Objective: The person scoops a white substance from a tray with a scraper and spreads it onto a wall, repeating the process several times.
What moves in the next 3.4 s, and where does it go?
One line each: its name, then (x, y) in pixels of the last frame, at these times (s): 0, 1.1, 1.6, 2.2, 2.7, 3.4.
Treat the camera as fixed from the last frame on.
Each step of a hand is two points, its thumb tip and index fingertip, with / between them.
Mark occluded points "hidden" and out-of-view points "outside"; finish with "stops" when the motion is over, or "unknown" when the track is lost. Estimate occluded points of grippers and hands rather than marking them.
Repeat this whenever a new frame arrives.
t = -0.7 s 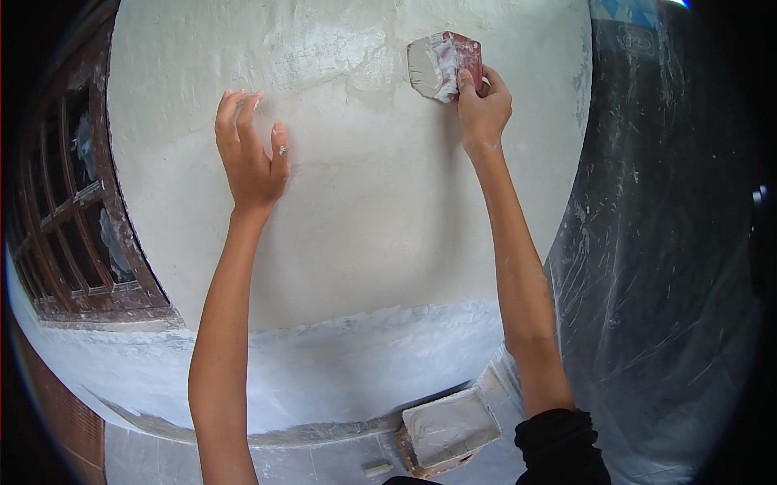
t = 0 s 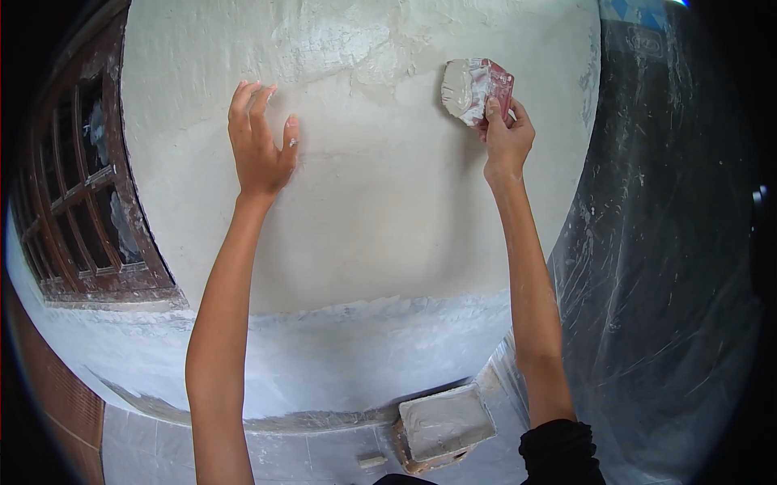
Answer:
red plaster-covered scraper: (478, 92) (508, 358) (496, 412) (470, 427) (470, 436) (469, 434)
left hand: (289, 115)/(274, 85) (412, 404)/(394, 386) (445, 448)/(429, 439) (444, 453)/(427, 445) stops
right hand: (489, 97)/(494, 98) (518, 359)/(520, 352) (504, 411)/(503, 405) (478, 425)/(475, 422) (477, 432)/(474, 431) (474, 431)/(471, 428)

